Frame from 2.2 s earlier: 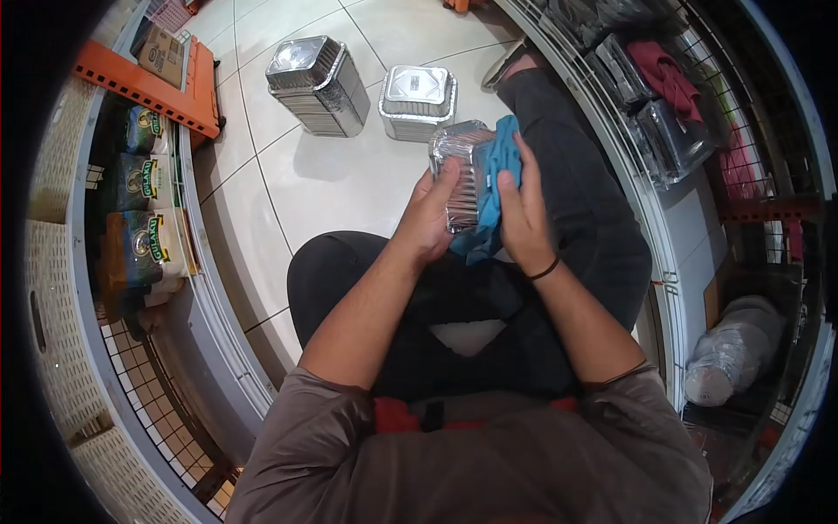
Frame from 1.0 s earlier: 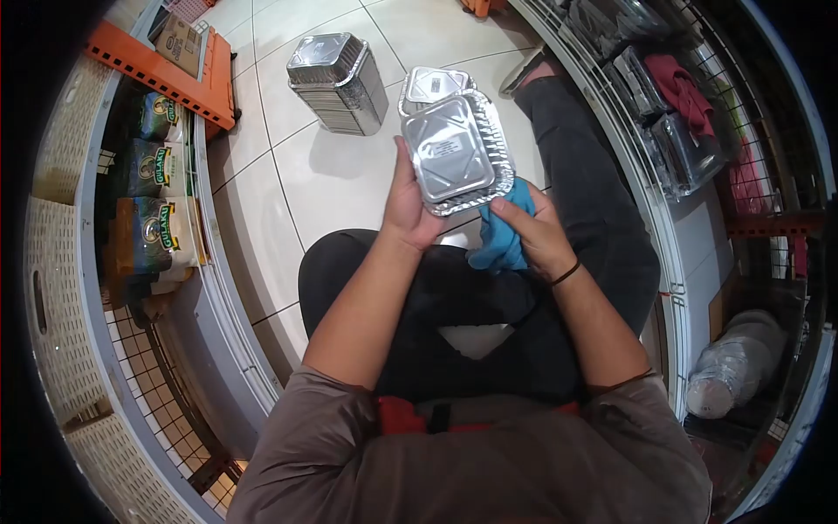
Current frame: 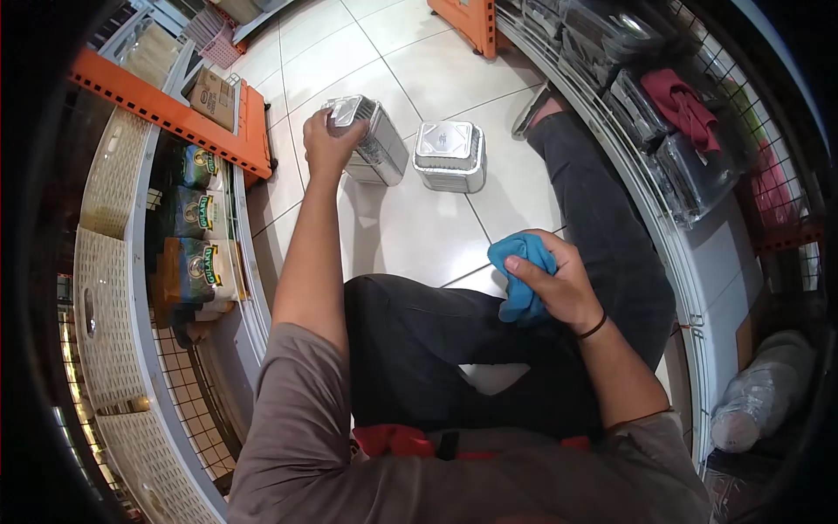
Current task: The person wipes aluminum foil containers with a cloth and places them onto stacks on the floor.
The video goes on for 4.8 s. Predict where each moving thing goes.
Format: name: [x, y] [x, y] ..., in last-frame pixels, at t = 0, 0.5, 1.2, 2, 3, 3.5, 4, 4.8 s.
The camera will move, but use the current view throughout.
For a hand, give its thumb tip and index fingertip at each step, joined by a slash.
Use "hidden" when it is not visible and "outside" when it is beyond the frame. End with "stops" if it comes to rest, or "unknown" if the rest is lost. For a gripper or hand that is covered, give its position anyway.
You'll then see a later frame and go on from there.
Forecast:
blue cloth: [521, 271] [516, 274] [525, 260] [531, 275] [491, 228] [491, 228] [495, 227] [493, 220]
aluminum foil container: [446, 143] [446, 143] [439, 119] [477, 201] [486, 254] hidden hidden [448, 223]
left hand: [364, 118]/[326, 112] [477, 166]/[431, 124] [458, 138]/[402, 99] [441, 207]/[469, 189] [494, 227]/[507, 209] [501, 247]/[508, 212] [507, 245]/[516, 223] [422, 194]/[465, 179]
right hand: [508, 260]/[508, 246] [504, 263]/[504, 251] [513, 242]/[513, 231] [523, 236]/[516, 228] [505, 236]/[515, 187] [500, 241]/[520, 188] [508, 227]/[522, 181] [511, 221]/[515, 198]

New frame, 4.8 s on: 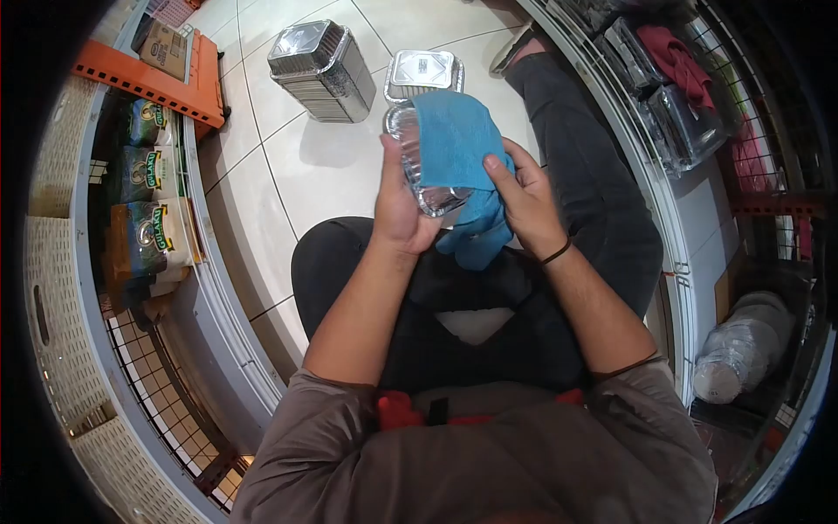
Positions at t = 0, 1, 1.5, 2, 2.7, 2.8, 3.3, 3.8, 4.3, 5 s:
blue cloth: [465, 164] [498, 154] [496, 164] [479, 186] [463, 191] [462, 191] [494, 190] [497, 226] [527, 216] [471, 168]
aluminum foil container: [427, 160] [455, 149] [376, 96] [307, 51] [307, 44] stops
aluminum foil container: [424, 72] [424, 72] [424, 72] [424, 72] [424, 72] [428, 66] [476, 47] [491, 120] [423, 150] [452, 181]
left hand: [390, 134]/[436, 120] [484, 188]/[422, 110] [383, 128]/[325, 71] [336, 56]/[286, 49] [436, 97]/[389, 58] [434, 93]/[387, 52] [434, 85]/[381, 27] [428, 154]/[439, 122] [406, 141]/[422, 131] [461, 169]/[481, 159]
right hand: [486, 165]/[488, 142] [507, 160]/[520, 124] [509, 168]/[510, 152] [489, 189]/[482, 174] [472, 204]/[467, 190] [469, 204]/[462, 194] [494, 178]/[493, 175] [512, 169]/[497, 164] [543, 173]/[529, 174] [475, 194]/[472, 146]

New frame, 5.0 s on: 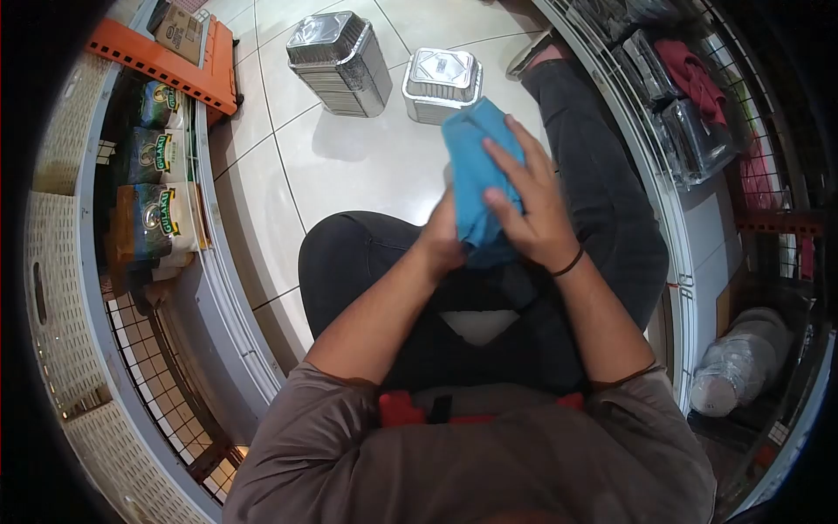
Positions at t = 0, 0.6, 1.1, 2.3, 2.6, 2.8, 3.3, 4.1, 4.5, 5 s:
blue cloth: [481, 173] [510, 176] [503, 167] [509, 163] [516, 166] [501, 161] [515, 164] [500, 206] [519, 195] [509, 196]
aluminum foil container: [465, 183] [492, 169] [493, 182] [499, 179] [502, 176] [501, 172] [499, 163] [448, 149] [468, 142] [323, 33]
left hand: [470, 173]/[490, 164] [492, 174]/[515, 182] [504, 193]/[516, 204] [501, 196]/[518, 194] [501, 198]/[518, 196] [502, 188]/[519, 190] [502, 196]/[511, 207] [404, 134]/[439, 120] [474, 177]/[416, 104] [332, 29]/[292, 32]
right hand: [483, 199]/[483, 150] [510, 173]/[507, 143] [514, 168]/[509, 141] [519, 166]/[511, 136] [522, 166]/[514, 137] [508, 175]/[507, 143] [516, 168]/[512, 132] [501, 177]/[496, 148] [520, 175]/[520, 146] [511, 194]/[513, 153]

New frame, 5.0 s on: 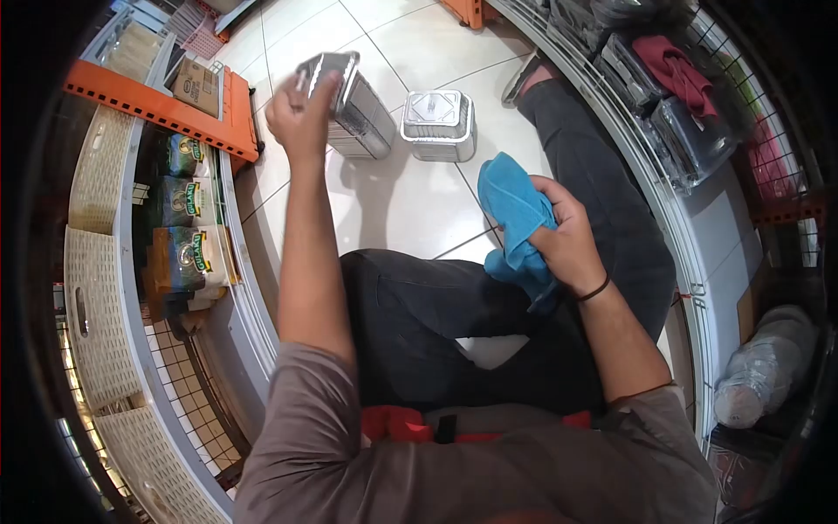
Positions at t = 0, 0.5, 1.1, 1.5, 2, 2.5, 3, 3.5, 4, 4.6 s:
blue cloth: [517, 223] [515, 227] [515, 227] [514, 225] [512, 227] [511, 226] [510, 225] [525, 253] [529, 262] [523, 204]
aluminum foil container: [436, 113] [436, 113] [436, 113] [436, 113] [436, 113] [436, 97] [424, 97] [502, 175] [470, 178] [491, 228]
left hand: [336, 77]/[301, 80] [347, 89]/[308, 80] [348, 95]/[315, 86] [345, 94]/[304, 87] [464, 128]/[427, 101] [455, 110]/[417, 86] [452, 109]/[424, 87] [498, 207]/[472, 147] [427, 168]/[460, 152] [491, 193]/[518, 190]
right hand: [519, 220]/[518, 180] [517, 235]/[513, 195] [517, 231]/[513, 193] [517, 229]/[514, 190] [517, 234]/[510, 197] [514, 231]/[508, 195] [517, 228]/[510, 193] [532, 193]/[525, 182] [519, 207]/[514, 208] [514, 210]/[518, 168]

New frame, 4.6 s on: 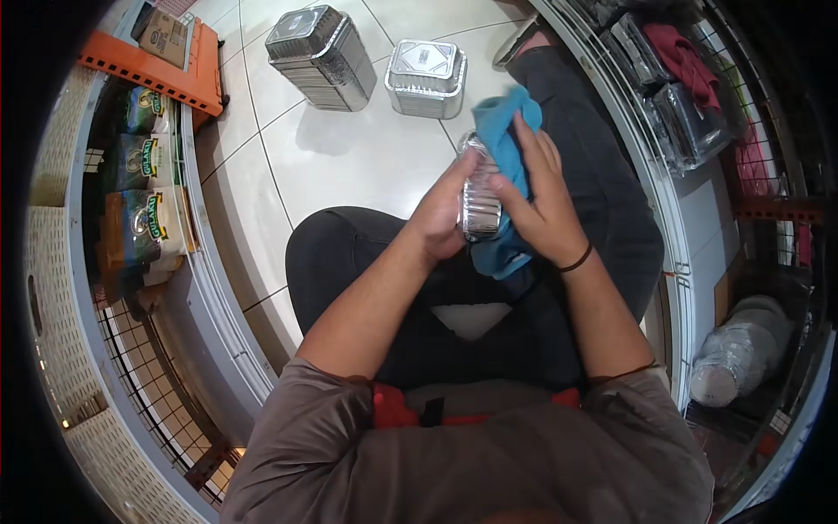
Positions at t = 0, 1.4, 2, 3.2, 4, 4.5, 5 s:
blue cloth: [504, 170] [441, 126] [477, 139] [492, 162] [580, 136] [620, 142] [479, 159]
aluminum foil container: [479, 190] hidden [477, 157] [463, 175] [482, 179] [470, 171] [446, 155]
left hand: [468, 157]/[496, 156] [388, 139]/[447, 123] [482, 165]/[486, 144] [440, 149]/[468, 139] [455, 146]/[474, 146] [457, 149]/[474, 153] [446, 144]/[476, 138]
right hand: [496, 175]/[501, 133] [455, 197]/[440, 169] [488, 166]/[483, 132] [517, 133]/[503, 112] [638, 139]/[636, 112] [686, 140]/[691, 119] [476, 186]/[474, 130]

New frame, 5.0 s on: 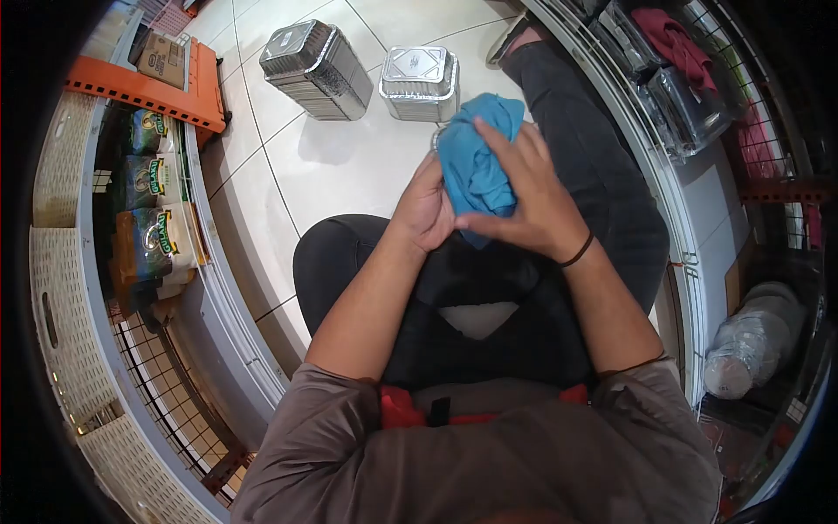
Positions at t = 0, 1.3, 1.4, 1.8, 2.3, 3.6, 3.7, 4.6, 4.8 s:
blue cloth: [478, 160] [528, 172] [525, 167] [517, 171] [514, 173] [500, 221] [503, 222] [487, 164] [473, 157]
aluminum foil container: [445, 157] [453, 137] [405, 105] [287, 54] [290, 56] hidden hidden hidden hidden
aluminum foil container: [418, 69] [418, 69] [418, 69] [418, 69] [418, 69] [473, 143] [472, 138] [456, 162] [441, 140]
left hand: [446, 146]/[476, 138] [470, 193]/[412, 104] [417, 146]/[352, 88] [299, 41]/[254, 45] [412, 80]/[374, 36] [471, 183]/[428, 95] [456, 169]/[419, 97] [464, 153]/[490, 141] [450, 152]/[487, 146]
right hand: [477, 187]/[471, 131] [528, 150]/[527, 132] [525, 147]/[526, 129] [513, 158]/[521, 133] [507, 164]/[516, 134] [499, 191]/[495, 190] [502, 192]/[496, 191] [479, 179]/[501, 117] [468, 177]/[479, 122]

